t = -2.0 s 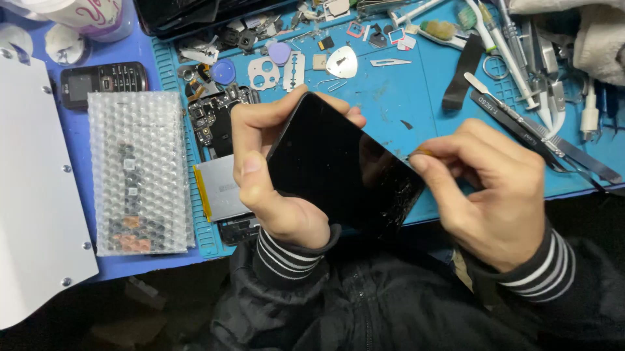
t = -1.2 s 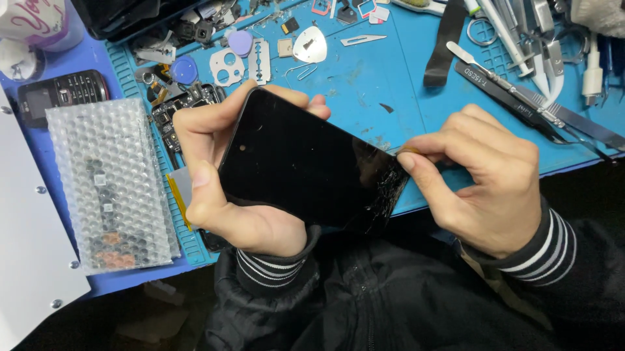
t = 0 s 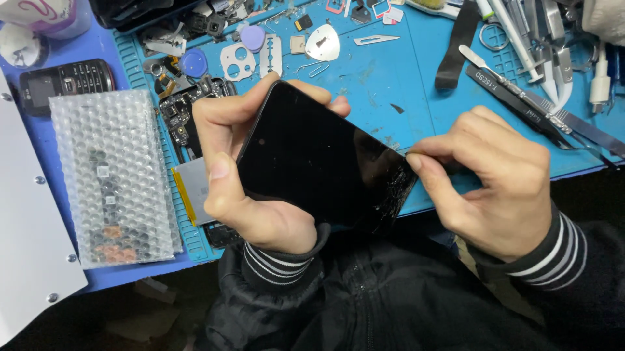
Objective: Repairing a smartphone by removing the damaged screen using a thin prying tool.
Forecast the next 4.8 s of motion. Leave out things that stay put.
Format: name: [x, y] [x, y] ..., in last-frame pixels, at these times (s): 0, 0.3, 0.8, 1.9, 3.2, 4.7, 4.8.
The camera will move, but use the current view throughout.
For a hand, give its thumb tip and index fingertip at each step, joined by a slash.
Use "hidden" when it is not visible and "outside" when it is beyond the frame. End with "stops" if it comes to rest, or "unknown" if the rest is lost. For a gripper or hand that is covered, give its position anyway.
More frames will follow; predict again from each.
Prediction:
black smartphone with cracked screen: [326, 157] [324, 158] [324, 161] [324, 166] [321, 169] stops
thin prying blade with amber tape: [406, 151] [402, 151] [391, 145] [408, 156] [396, 155] [390, 155] [390, 155]
left hand: [239, 165]/[271, 94] [236, 165]/[271, 96] [230, 172]/[270, 95] [233, 170]/[270, 100] [226, 169]/[271, 102] [216, 170]/[266, 109] [216, 169]/[265, 108]
right hand: [417, 159]/[419, 157] [413, 158]/[416, 159] [400, 153]/[405, 154] [417, 167]/[419, 167] [409, 162]/[411, 165] [401, 164]/[404, 166] [400, 164]/[403, 167]

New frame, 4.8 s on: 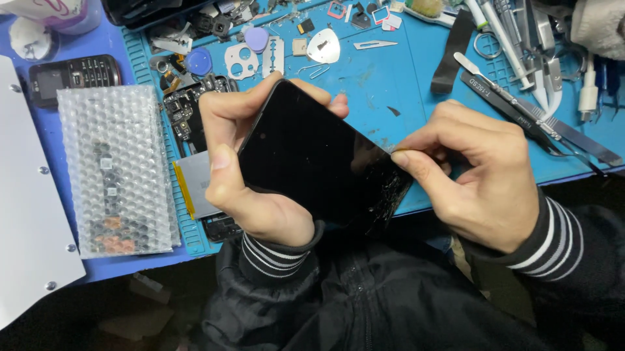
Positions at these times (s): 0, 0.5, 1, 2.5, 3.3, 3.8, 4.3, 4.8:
black smartphone with cracked screen: [325, 157] [322, 159] [323, 162] [326, 163] [324, 163] [319, 164] [328, 170] [323, 167]
right hand: [403, 159]/[405, 161] [401, 157]/[404, 159] [405, 162]/[402, 155] [393, 151]/[398, 155] [394, 151]/[396, 157] [401, 165]/[404, 165] [396, 156]/[402, 161] [405, 167]/[408, 170]

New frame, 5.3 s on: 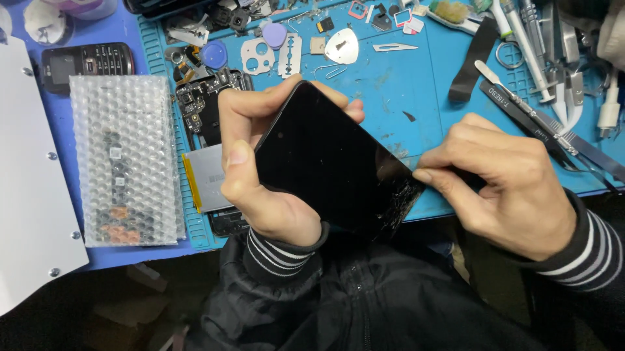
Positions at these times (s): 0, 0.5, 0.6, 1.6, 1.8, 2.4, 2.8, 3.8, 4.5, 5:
thin prying blade with amber tape: [415, 168] [402, 156] [402, 155] [403, 156] [405, 159] [415, 175] [419, 177] stops
right hand: [424, 176]/[424, 176] [410, 165]/[414, 168] [409, 164]/[413, 167] [412, 163]/[416, 168] [415, 168]/[419, 171] [425, 182]/[428, 182] [431, 184]/[432, 184] [429, 185]/[433, 188] [431, 182]/[434, 186] [431, 188]/[435, 190]

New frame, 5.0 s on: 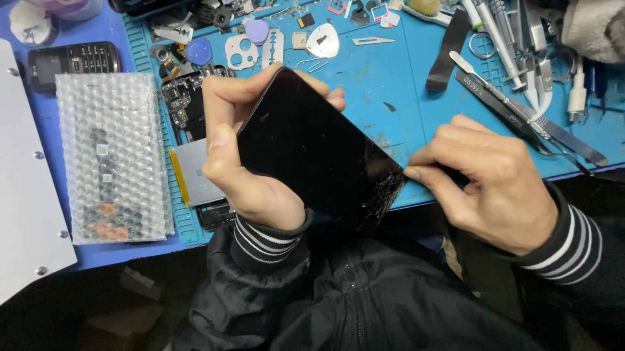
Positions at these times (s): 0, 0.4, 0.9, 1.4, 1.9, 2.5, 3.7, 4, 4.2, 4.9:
thin prying blade with amber tape: [406, 167] [404, 163] [406, 162] [400, 161] [397, 157] [393, 153] [374, 140] [388, 149] stops
right hand: [416, 174]/[419, 175] [410, 169]/[415, 172] [415, 167]/[418, 170] [409, 166]/[415, 168] [405, 165]/[409, 166] [399, 159]/[406, 160] [381, 146]/[385, 147] [393, 157]/[399, 158] [396, 160]/[399, 159] [397, 162]/[401, 164]

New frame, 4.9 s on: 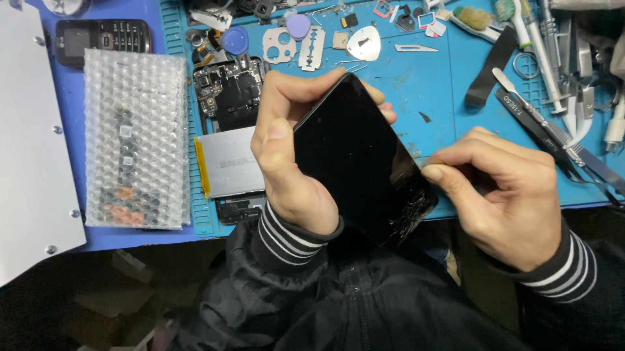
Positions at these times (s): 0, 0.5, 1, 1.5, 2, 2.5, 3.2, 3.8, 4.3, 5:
black smartphone with cracked screen: [364, 162] [363, 160] [366, 162] [365, 157] [361, 166] [336, 184] [325, 181] [358, 157] [376, 152] [376, 154]
thin prying blade with amber tape: [424, 163] [416, 156] [425, 168] [422, 157] [418, 158] [406, 157] [438, 135] [438, 141] [442, 155] [432, 163]
left hand: [281, 121]/[336, 86] [280, 124]/[330, 87] [284, 126]/[338, 86] [284, 115]/[336, 83] [269, 110]/[330, 76] [223, 114]/[310, 77] [218, 112]/[309, 73] [261, 103]/[324, 67] [282, 116]/[334, 66] [287, 119]/[338, 70]
right hand: [430, 173]/[434, 174] [419, 166]/[424, 167] [430, 179]/[435, 183] [427, 166]/[432, 168] [425, 172]/[425, 172] [411, 171]/[410, 167] [434, 160]/[469, 85] [436, 155]/[436, 143] [446, 166]/[449, 166] [440, 171]/[448, 171]

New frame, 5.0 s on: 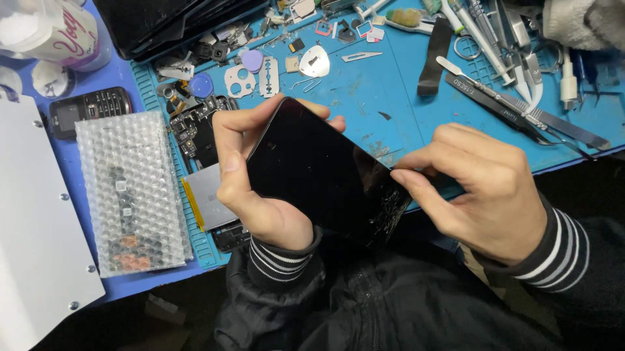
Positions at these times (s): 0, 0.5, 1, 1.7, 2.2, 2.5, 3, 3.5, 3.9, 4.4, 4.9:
black smartphone with cracked screen: [327, 173] [327, 176] [325, 181] [322, 189] [321, 194] [321, 199] [307, 196] [301, 194] [301, 195] [300, 196] [299, 187]
thin prying blade with amber tape: [393, 168] [388, 165] [386, 158] [337, 110] [331, 103] [328, 97] [345, 112] [333, 109] [334, 97] [316, 93] [390, 70]
left hand: [239, 159]/[279, 108] [234, 163]/[277, 114] [232, 168]/[278, 118] [245, 179]/[282, 131] [241, 178]/[281, 140] [247, 181]/[284, 143] [232, 183]/[275, 126] [230, 181]/[277, 131] [235, 182]/[280, 140] [237, 181]/[277, 145] [177, 200]/[299, 91]
right hand: [403, 174]/[408, 173] [397, 173]/[400, 174] [384, 167]/[391, 169] [334, 125]/[342, 126] [324, 119]/[328, 115] [319, 114]/[326, 110] [342, 126]/[349, 122] [335, 121]/[338, 121] [323, 108]/[333, 116] [312, 108]/[307, 104] [372, 82]/[380, 86]

